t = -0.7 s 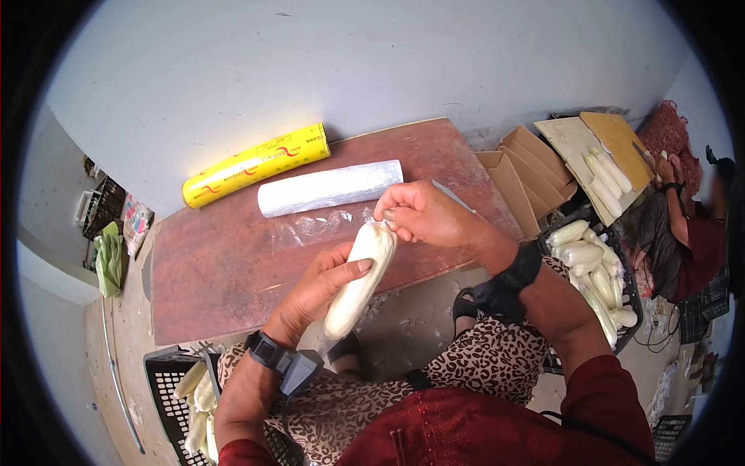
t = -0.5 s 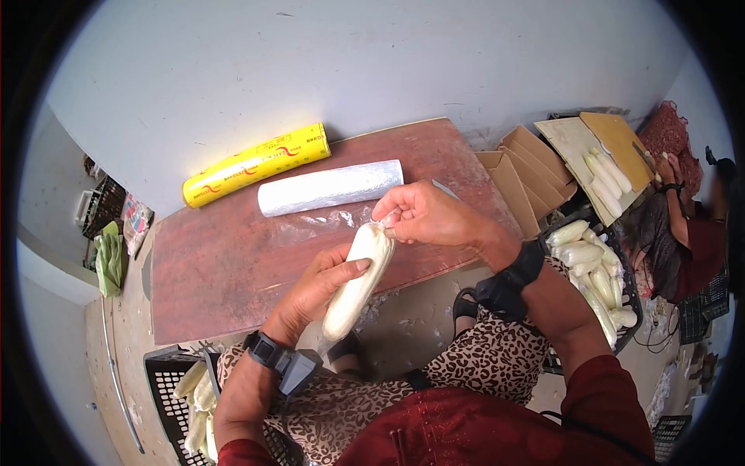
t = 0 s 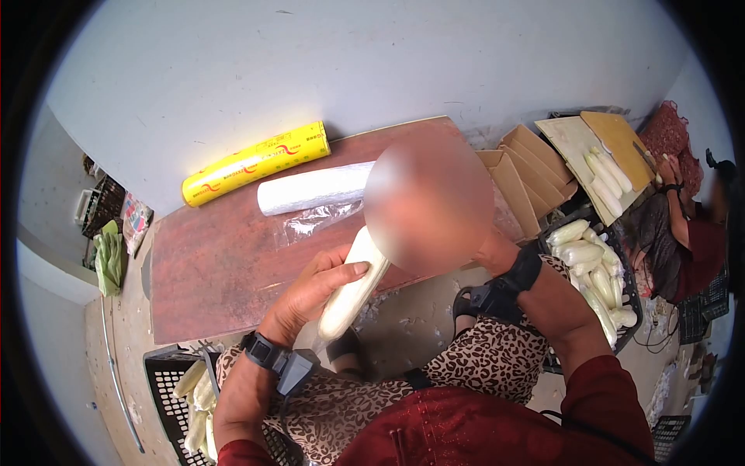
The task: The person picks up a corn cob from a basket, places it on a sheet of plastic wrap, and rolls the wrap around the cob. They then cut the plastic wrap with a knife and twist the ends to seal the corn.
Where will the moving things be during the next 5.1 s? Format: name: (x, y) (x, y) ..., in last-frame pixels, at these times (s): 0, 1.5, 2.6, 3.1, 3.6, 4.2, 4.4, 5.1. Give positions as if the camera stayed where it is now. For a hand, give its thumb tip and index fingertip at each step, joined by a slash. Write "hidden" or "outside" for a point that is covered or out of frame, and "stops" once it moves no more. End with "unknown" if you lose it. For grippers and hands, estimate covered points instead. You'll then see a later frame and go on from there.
plastic-wrapped white corn cob: (354, 283) (366, 270) (346, 242) (356, 248) (357, 249) (345, 244) stops
left hand: (366, 268)/(376, 261) (359, 256)/(378, 236) (352, 263)/(345, 220) (367, 275)/(355, 235) (363, 276)/(354, 236) unknown

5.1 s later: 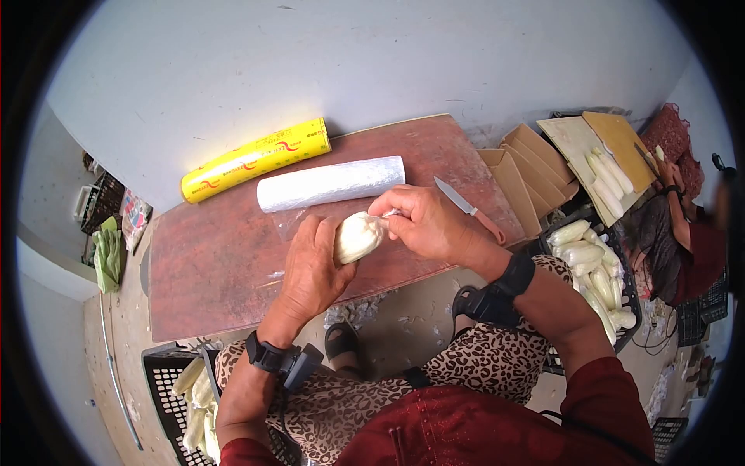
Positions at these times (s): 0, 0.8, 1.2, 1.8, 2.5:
plastic-wrapped white corn cob: (347, 242) (331, 240) (350, 249) (366, 270) (366, 281)
left hand: (348, 264)/(340, 227) (338, 255)/(337, 215) (346, 265)/(346, 224) (362, 285)/(363, 246) (362, 292)/(364, 257)
right hand: (386, 217)/(377, 215) (374, 216)/(380, 223) (378, 248)/(387, 239) (371, 268)/(359, 238) (368, 283)/(354, 253)

